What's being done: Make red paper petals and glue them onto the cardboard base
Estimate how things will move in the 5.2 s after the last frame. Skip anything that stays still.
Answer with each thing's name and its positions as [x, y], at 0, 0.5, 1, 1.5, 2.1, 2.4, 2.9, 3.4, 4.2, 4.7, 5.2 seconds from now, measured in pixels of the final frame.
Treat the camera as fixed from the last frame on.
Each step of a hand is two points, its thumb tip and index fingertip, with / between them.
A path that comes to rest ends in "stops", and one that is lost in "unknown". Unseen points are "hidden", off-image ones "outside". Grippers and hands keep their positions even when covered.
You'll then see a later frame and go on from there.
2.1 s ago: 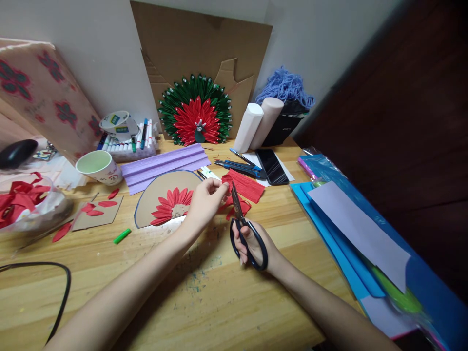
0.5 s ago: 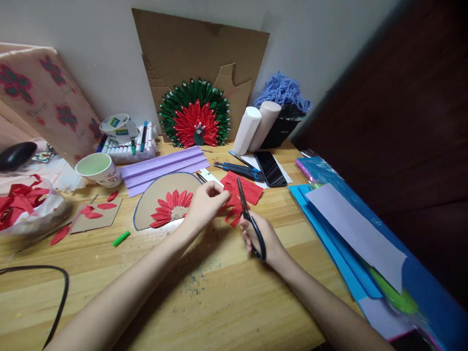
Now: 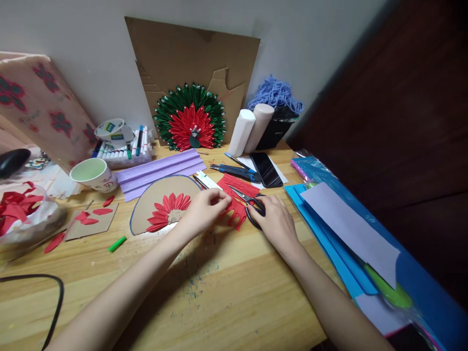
black-handled scissors: [251, 203] [221, 219] stops
small red paper petal: [229, 201] [213, 179] [166, 178] [173, 174] [177, 175] [179, 173] [182, 174] [177, 180] [176, 173] stops
left hand: [233, 199]/[231, 207] [211, 193]/[215, 180] [159, 180]/[170, 176] [171, 181]/[176, 169] [169, 179]/[180, 177] [173, 176]/[181, 174] [180, 172]/[184, 172] [178, 171]/[181, 173] [177, 175]/[176, 168] [169, 164]/[177, 167] [178, 171]/[181, 171]
right hand: [251, 205]/[255, 199] [219, 176]/[226, 173] [171, 174]/[176, 170] [184, 178]/[180, 173] [187, 180]/[184, 174] [191, 179]/[183, 172] [190, 176]/[186, 175] [188, 179]/[180, 178] [181, 176]/[188, 172] [188, 171]/[191, 168] [184, 175]/[185, 170]

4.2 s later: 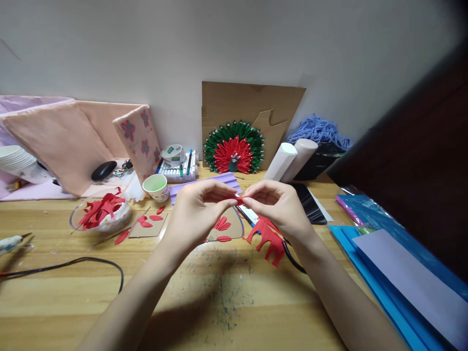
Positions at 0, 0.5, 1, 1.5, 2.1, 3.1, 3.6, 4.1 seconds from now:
left hand: [241, 201]/[239, 195] [236, 191]/[238, 194] [243, 199]/[243, 198] [242, 199]/[249, 194] [238, 199]/[245, 197] [239, 204]/[245, 200] [239, 205]/[244, 204] [236, 202]/[241, 201]
right hand: [242, 202]/[246, 199] [248, 199]/[251, 196] [245, 201]/[246, 197] [247, 199]/[245, 193] [246, 199]/[246, 193] [247, 201]/[246, 196] [252, 203]/[247, 201] [254, 201]/[247, 197]

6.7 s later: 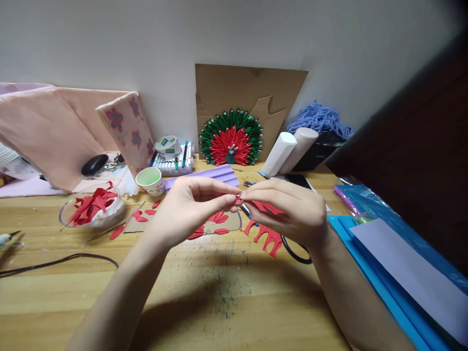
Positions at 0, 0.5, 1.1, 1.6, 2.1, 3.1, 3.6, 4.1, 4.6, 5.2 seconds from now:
small red paper petal: [238, 201] [241, 200] [236, 200] [243, 198] [234, 197] [233, 188] [230, 184] [233, 180] [231, 180] [228, 186]
left hand: [239, 200]/[245, 192] [241, 202]/[248, 195] [242, 210]/[249, 193] [241, 202]/[254, 197] [243, 201]/[248, 194] [241, 186]/[237, 179] [237, 177]/[235, 174] [244, 184]/[238, 170] [241, 180]/[238, 178] [240, 184]/[229, 172]
right hand: [249, 205]/[240, 203] [250, 204]/[245, 201] [250, 202]/[247, 200] [249, 199]/[246, 197] [252, 202]/[244, 200] [244, 196]/[243, 188] [243, 199]/[243, 192] [248, 196]/[247, 194] [244, 197]/[245, 194] [245, 194]/[243, 191]

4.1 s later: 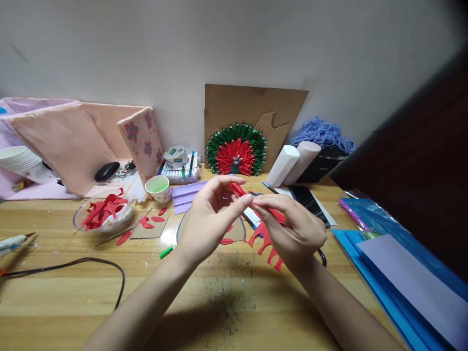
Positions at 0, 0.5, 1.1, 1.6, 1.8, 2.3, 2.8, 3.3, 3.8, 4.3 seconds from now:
small red paper petal: [240, 191] [238, 191] [235, 196] [247, 202] [250, 201] [252, 200] [253, 199] [247, 194] [249, 198] [246, 205]
left hand: [251, 195]/[245, 182] [248, 191]/[245, 189] [247, 195]/[236, 183] [249, 206]/[253, 202] [251, 207]/[255, 202] [251, 202]/[255, 199] [258, 207]/[254, 198] [252, 196]/[249, 181] [247, 198]/[249, 191] [250, 215]/[255, 202]
right hand: [254, 207]/[253, 204] [250, 207]/[252, 205] [251, 205]/[249, 201] [253, 206]/[253, 203] [253, 205]/[254, 204] [256, 207]/[255, 201] [263, 206]/[260, 204] stops

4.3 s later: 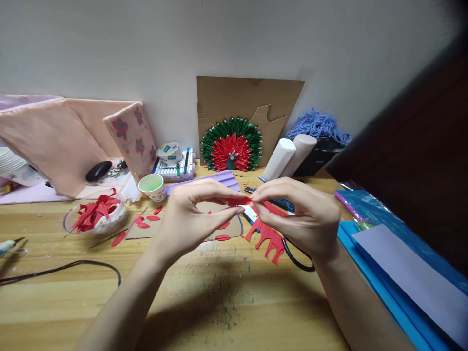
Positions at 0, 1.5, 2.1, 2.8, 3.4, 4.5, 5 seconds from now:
small red paper petal: [240, 202] [239, 204] [243, 203] [235, 190] [236, 195] [234, 197] [232, 198]
left hand: [244, 212]/[249, 199] [248, 210]/[255, 201] [245, 207]/[252, 204] [230, 182]/[229, 176] [239, 199]/[235, 175] [228, 179]/[238, 185] [241, 197]/[236, 185]
right hand: [258, 204]/[256, 204] [257, 212]/[258, 212] [255, 209]/[254, 208] [255, 205]/[251, 204] [255, 204]/[252, 203] [256, 210]/[251, 206] [248, 206]/[246, 200]

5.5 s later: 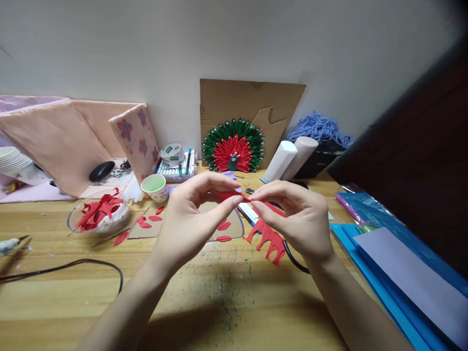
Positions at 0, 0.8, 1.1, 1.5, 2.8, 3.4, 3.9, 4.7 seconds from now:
left hand: [244, 199]/[239, 188] [245, 199]/[241, 189] [248, 199]/[243, 191] [246, 200]/[241, 191] [232, 186]/[231, 182] [236, 195]/[240, 193] [223, 186]/[226, 187] [232, 193]/[234, 195]

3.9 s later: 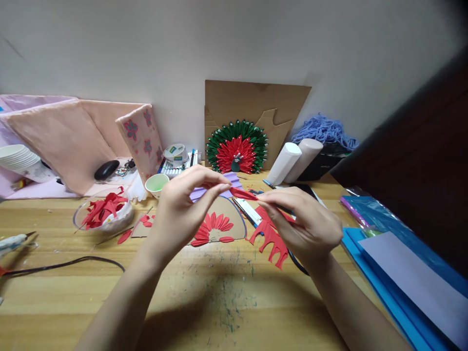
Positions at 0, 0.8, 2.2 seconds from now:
left hand: [229, 186]/[232, 187] [238, 194]/[240, 196] [249, 196]/[248, 193]

